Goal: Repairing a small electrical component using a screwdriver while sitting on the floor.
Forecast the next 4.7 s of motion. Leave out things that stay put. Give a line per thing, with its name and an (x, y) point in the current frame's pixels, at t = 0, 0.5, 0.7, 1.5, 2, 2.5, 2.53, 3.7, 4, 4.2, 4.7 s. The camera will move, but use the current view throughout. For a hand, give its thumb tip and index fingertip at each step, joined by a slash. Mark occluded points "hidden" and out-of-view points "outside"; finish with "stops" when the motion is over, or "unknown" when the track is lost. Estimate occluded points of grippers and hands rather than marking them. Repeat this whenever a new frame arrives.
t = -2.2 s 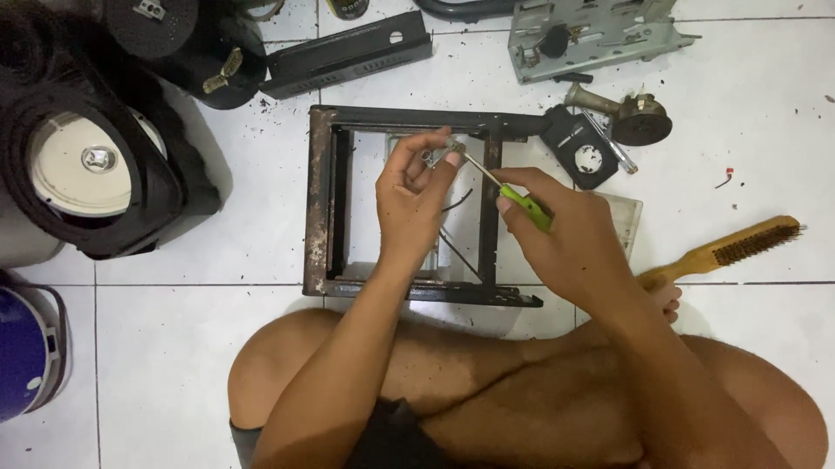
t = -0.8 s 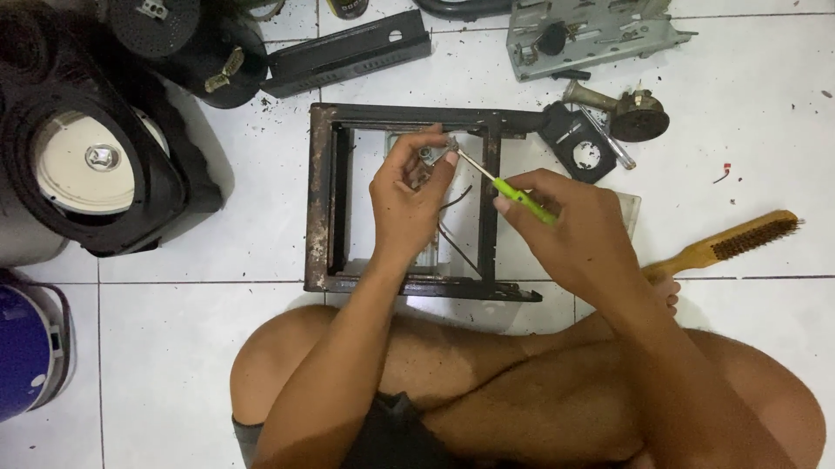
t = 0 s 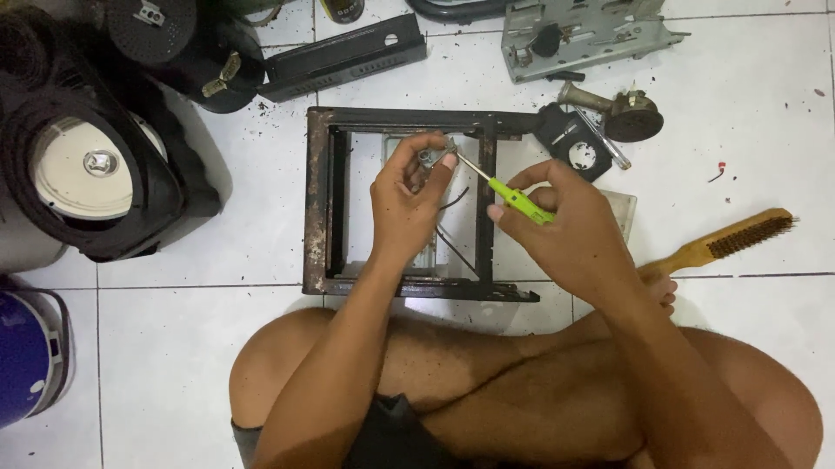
right hand: (501, 212)/(513, 189) (500, 208)/(506, 180) (508, 199)/(503, 186) (498, 208)/(497, 183) (501, 203)/(486, 183) (496, 210)/(485, 187) (495, 216)/(489, 189) (499, 204)/(484, 178) stops

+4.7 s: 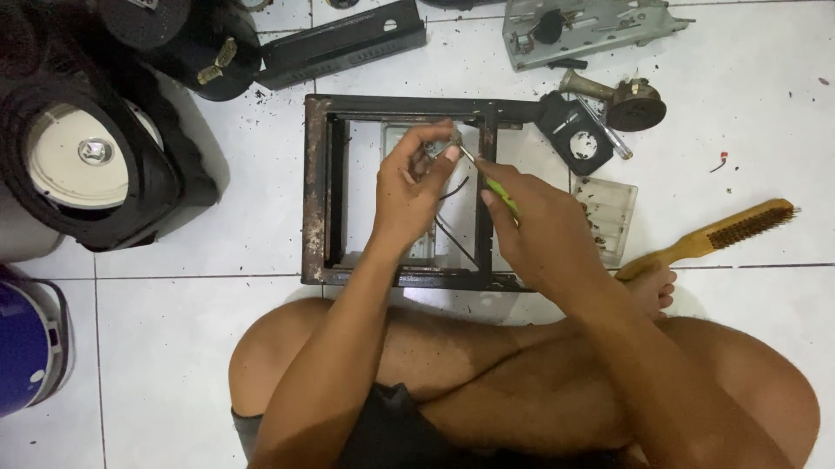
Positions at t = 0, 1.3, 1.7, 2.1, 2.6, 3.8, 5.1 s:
green-handled screwdriver: (496, 188) (498, 192) (496, 185) (494, 185) (490, 180) (471, 204) (438, 207)
small silver metal valve: (440, 146) (443, 149) (439, 144) (437, 146) (439, 147) (428, 153) (412, 171)
left hand: (456, 151)/(456, 132) (462, 151)/(459, 134) (455, 152)/(452, 132) (451, 152)/(449, 135) (452, 153)/(451, 133) (426, 144)/(407, 104) (381, 123)/(412, 153)
right hand: (494, 193)/(479, 165) (490, 211)/(485, 172) (494, 187)/(480, 165) (485, 204)/(491, 171) (497, 189)/(485, 173) (474, 213)/(456, 184) (457, 227)/(436, 206)

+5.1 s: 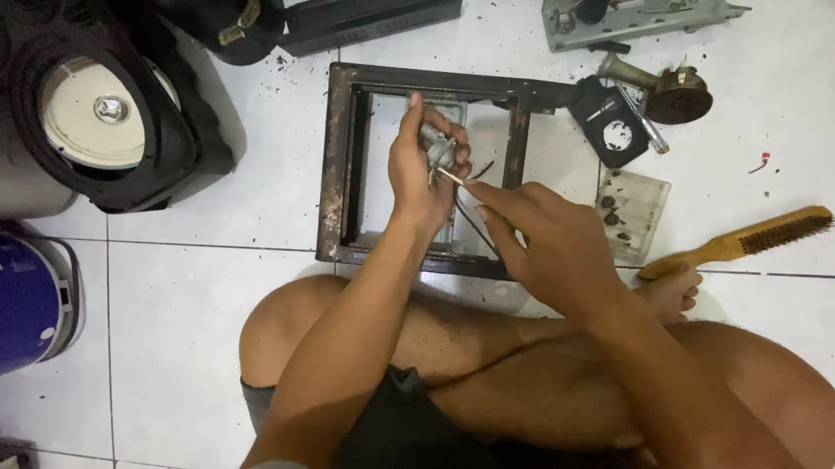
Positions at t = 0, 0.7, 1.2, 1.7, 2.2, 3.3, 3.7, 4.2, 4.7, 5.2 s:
green-handled screwdriver: (467, 186) (464, 186) (501, 231) (490, 205) (491, 203) (487, 212) (490, 213) (481, 208) (491, 213) (497, 228)
left hand: (409, 93)/(439, 127) (410, 103)/(439, 135) (425, 102)/(453, 137) (418, 100)/(446, 133) (417, 99)/(443, 131) (422, 98)/(447, 134) stops
right hand: (485, 209)/(465, 185) (492, 224)/(493, 201) (497, 213)/(478, 190) (488, 214)/(473, 191) (488, 218)/(494, 203) (486, 219)/(468, 192) (494, 237)/(488, 202) (492, 215)/(477, 201) (486, 220)/(467, 192) (495, 212)/(473, 190)

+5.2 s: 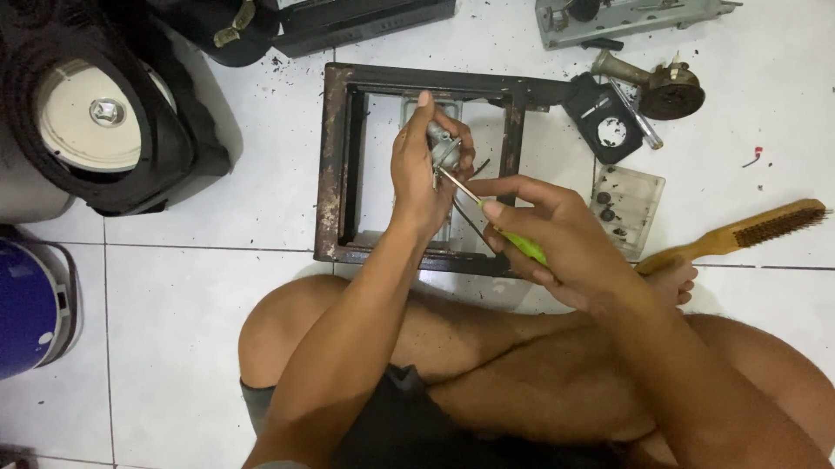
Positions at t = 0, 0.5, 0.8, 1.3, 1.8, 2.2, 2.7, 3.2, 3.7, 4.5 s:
green-handled screwdriver: (496, 221) (540, 199) (677, 156) (739, 239) (705, 234) (722, 234) (584, 182) hidden hidden (567, 209)
small silver metal valve: (444, 147) (453, 153) (507, 162) (520, 172) (533, 182) (533, 180) (474, 155) (446, 129) (446, 122) (473, 136)
left hand: (420, 96)/(447, 131) (455, 105)/(455, 127) (502, 136)/(502, 139) (505, 136)/(524, 154) (524, 143)/(544, 159) (524, 143)/(545, 158) (454, 114)/(476, 122) (414, 107)/(440, 98) (419, 109)/(443, 107) (452, 120)/(473, 95)
right hand: (494, 206)/(472, 185) (547, 197)/(529, 208) (696, 163)/(675, 142) (716, 218)/(702, 217) (699, 211)/(691, 216) (701, 206)/(693, 217) (599, 185)/(582, 193) (513, 156)/(511, 146) (519, 145)/(522, 139) (517, 137)/(524, 129)

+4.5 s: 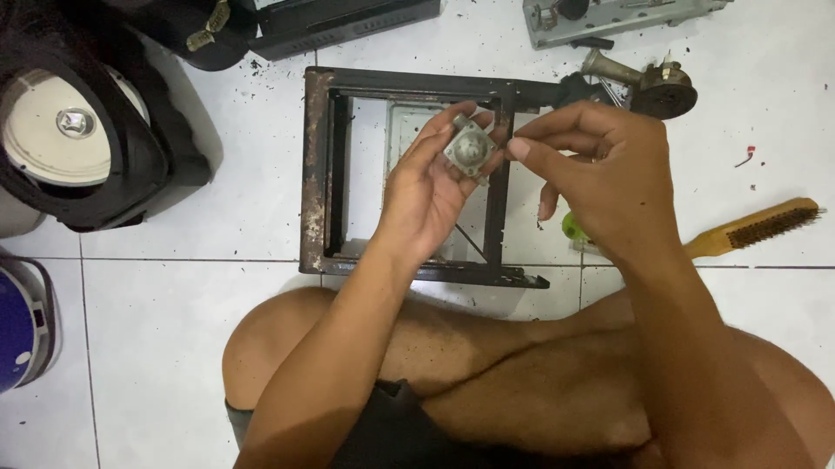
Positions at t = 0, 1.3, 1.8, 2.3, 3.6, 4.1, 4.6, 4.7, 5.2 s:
green-handled screwdriver: (573, 227) hidden (560, 233) hidden (545, 171) (530, 170) (527, 170) (528, 173) (524, 177)
small silver metal valve: (470, 147) (485, 153) (487, 159) (485, 158) (461, 139) (463, 139) (463, 139) (464, 140) (457, 131)
left hand: (447, 131)/(469, 104) (483, 151)/(492, 120) (493, 161)/(499, 129) (485, 153)/(497, 125) (457, 134)/(459, 104) (462, 134)/(463, 108) (465, 135)/(467, 105) stops
right hand: (519, 151)/(525, 141) (510, 161)/(518, 150) (509, 166)/(521, 157) (508, 168)/(511, 157) (533, 186)/(523, 145) (523, 186)/(505, 142) (522, 185)/(506, 140) (520, 187)/(506, 145) (522, 206)/(522, 178)

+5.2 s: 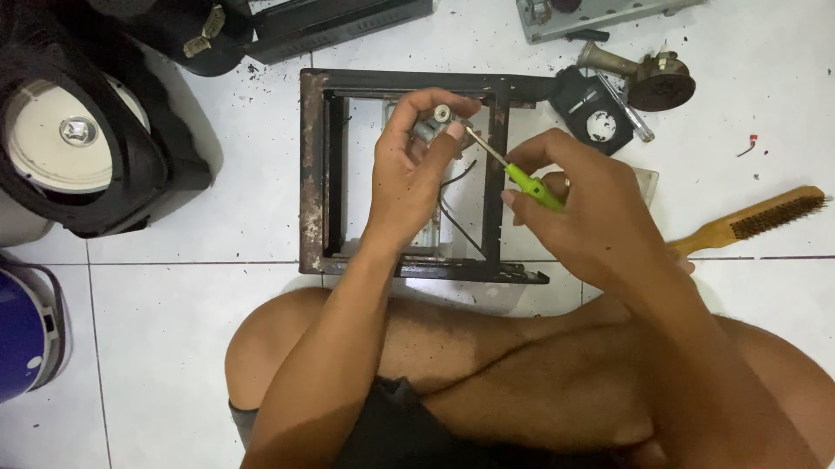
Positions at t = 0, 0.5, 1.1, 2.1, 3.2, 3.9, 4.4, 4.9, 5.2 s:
green-handled screwdriver: (517, 173) (517, 170) (509, 165) (505, 168) stops
small silver metal valve: (447, 129) (439, 127) (425, 126) stops
left hand: (459, 132)/(459, 102) (463, 143)/(460, 102) (455, 136)/(446, 104) (452, 137)/(439, 105) (453, 144)/(446, 110) (455, 144)/(449, 113) (452, 138)/(442, 106) stops
right hand: (514, 203)/(515, 174) (515, 198)/(509, 159) (513, 186)/(512, 164) (504, 195)/(529, 166) (507, 179)/(520, 164) (521, 160)/(514, 180) (490, 191)/(521, 160) (497, 187)/(519, 167) (495, 190)/(498, 137)

